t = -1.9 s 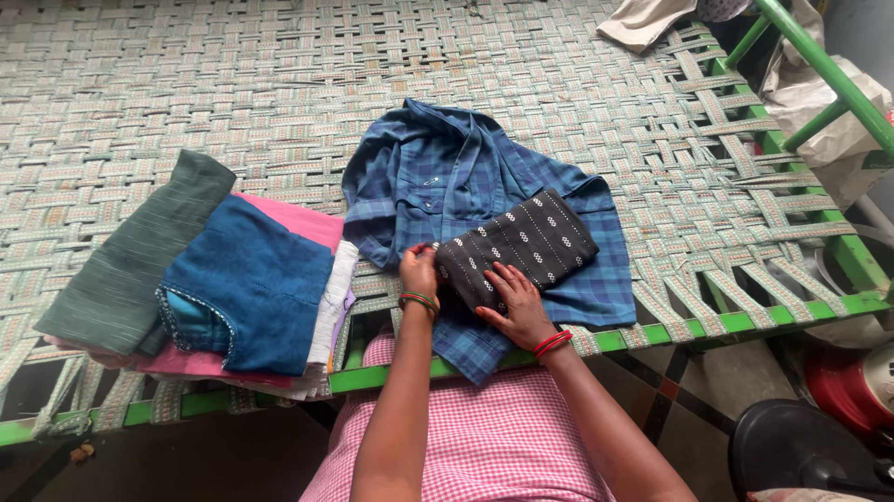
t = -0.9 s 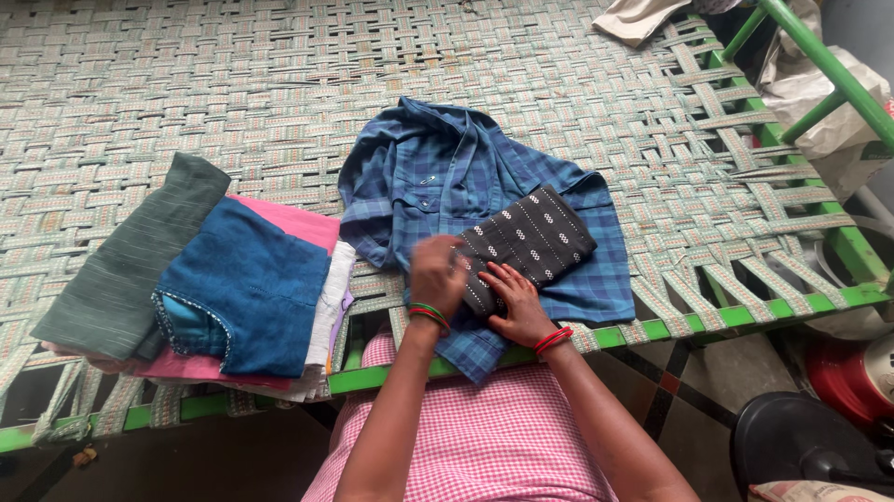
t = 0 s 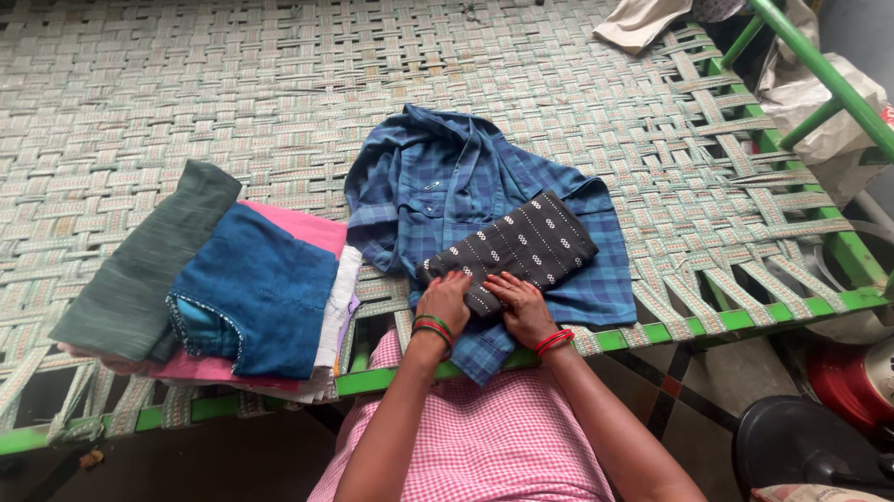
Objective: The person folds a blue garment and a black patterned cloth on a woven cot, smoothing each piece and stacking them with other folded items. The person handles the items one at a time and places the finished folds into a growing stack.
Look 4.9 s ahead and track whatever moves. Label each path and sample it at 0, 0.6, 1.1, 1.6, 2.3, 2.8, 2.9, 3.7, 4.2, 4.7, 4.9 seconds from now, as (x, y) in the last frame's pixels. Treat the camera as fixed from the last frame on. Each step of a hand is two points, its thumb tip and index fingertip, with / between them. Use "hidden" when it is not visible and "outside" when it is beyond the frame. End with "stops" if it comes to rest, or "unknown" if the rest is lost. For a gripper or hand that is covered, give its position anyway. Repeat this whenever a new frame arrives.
black patterned cloth: (511, 252) (512, 248) (516, 253) (509, 259) (503, 261) (505, 267) (504, 264) (507, 261) (505, 253) (520, 273) (500, 279)
left hand: (459, 301)/(468, 276) (494, 284)/(449, 249) (499, 313)/(455, 255) unknown
right hand: (507, 312)/(483, 283) (502, 313)/(491, 306) (474, 294)/(471, 265) (491, 259)/(498, 231) (519, 230)/(534, 204) (565, 245)/(587, 227) (569, 249)/(592, 232) (561, 285)/(552, 251) (577, 265)/(565, 241) (571, 224)/(586, 218) (548, 236)/(561, 227)

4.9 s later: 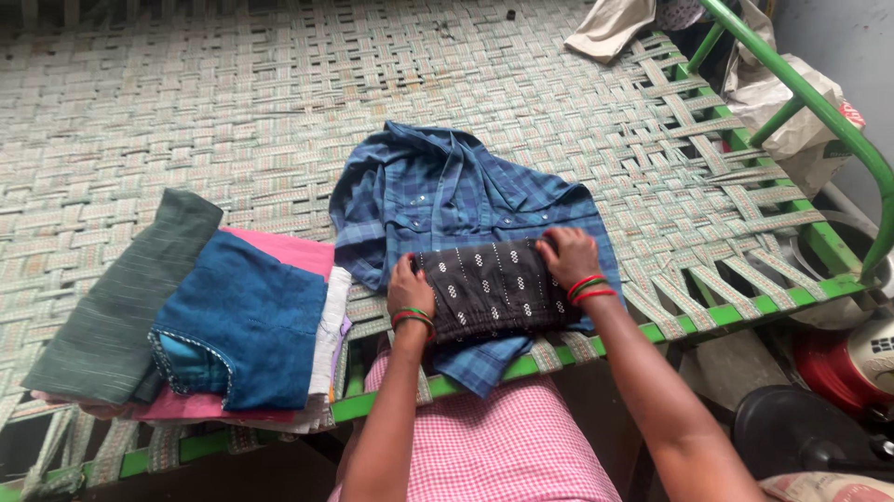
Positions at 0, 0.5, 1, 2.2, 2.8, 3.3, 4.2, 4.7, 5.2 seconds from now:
left hand: (424, 267)/(415, 251) (492, 267)/(481, 247) (484, 282)/(446, 254) (453, 285)/(424, 261) unknown
right hand: (536, 245)/(547, 235) (489, 280)/(490, 253) (521, 277)/(544, 250) (487, 284)/(503, 255) (485, 289)/(494, 258) (458, 291)/(460, 266) (482, 311)/(478, 298) (483, 289)/(492, 266) (544, 281)/(574, 262)

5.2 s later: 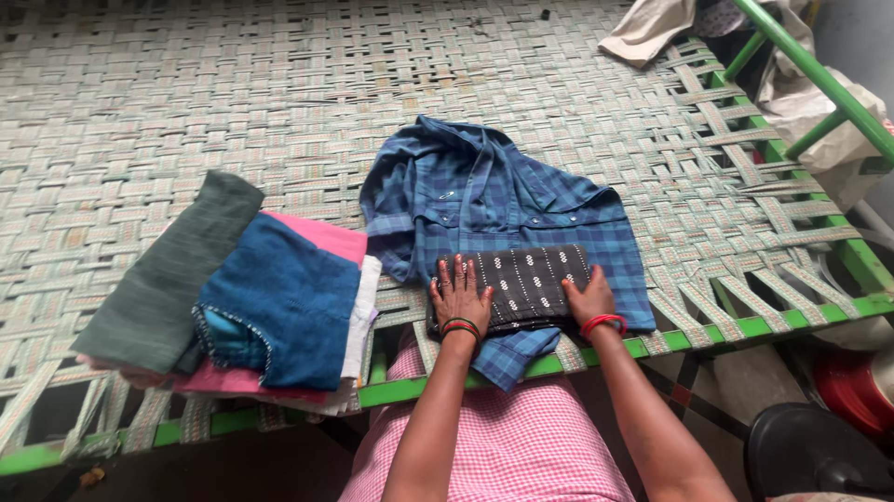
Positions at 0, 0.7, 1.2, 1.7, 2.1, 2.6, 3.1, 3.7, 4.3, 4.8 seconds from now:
black patterned cloth: (511, 290) (470, 256) (330, 220) (232, 278) (235, 280) (227, 277) stops
blue plaid shirt: (500, 222) (500, 222) (500, 222) (500, 222) (500, 222) (500, 222) (515, 238) (520, 235) (527, 232) (537, 231)
left hand: (490, 287)/(468, 257) (452, 275)/(410, 256) (256, 230)/(204, 213) (295, 247)/(249, 224) (294, 250)/(252, 227) (396, 248)/(378, 228) (462, 311)/(451, 277) (501, 326)/(483, 277) (485, 326)/(487, 302) (418, 293)/(421, 271)
right hand: (564, 279)/(595, 262) (525, 257)/(526, 221) (447, 218)/(448, 203) (374, 295)/(369, 284) (487, 266)/(486, 258) (518, 294)/(525, 278) (526, 293)/(528, 283) (518, 309)/(520, 290) (534, 305)/(526, 298) (553, 321)/(549, 303)

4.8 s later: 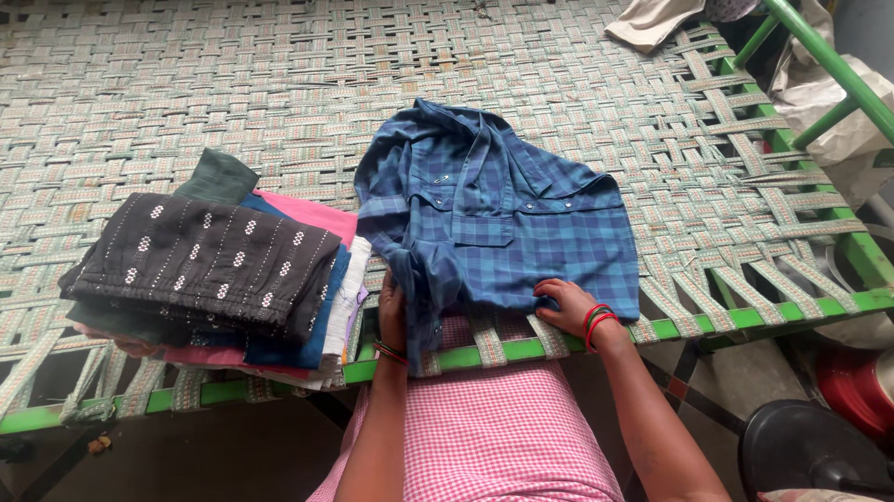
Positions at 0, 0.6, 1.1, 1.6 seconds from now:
blue plaid shirt: (496, 218) (491, 228) (496, 252) (497, 248)
left hand: (403, 281)/(407, 260) (435, 286)/(428, 282) (452, 330)/(432, 299) (490, 288)/(476, 250)
right hand: (539, 313)/(536, 295) (562, 270)/(563, 265) (567, 294)/(566, 276) (564, 285)/(569, 270)

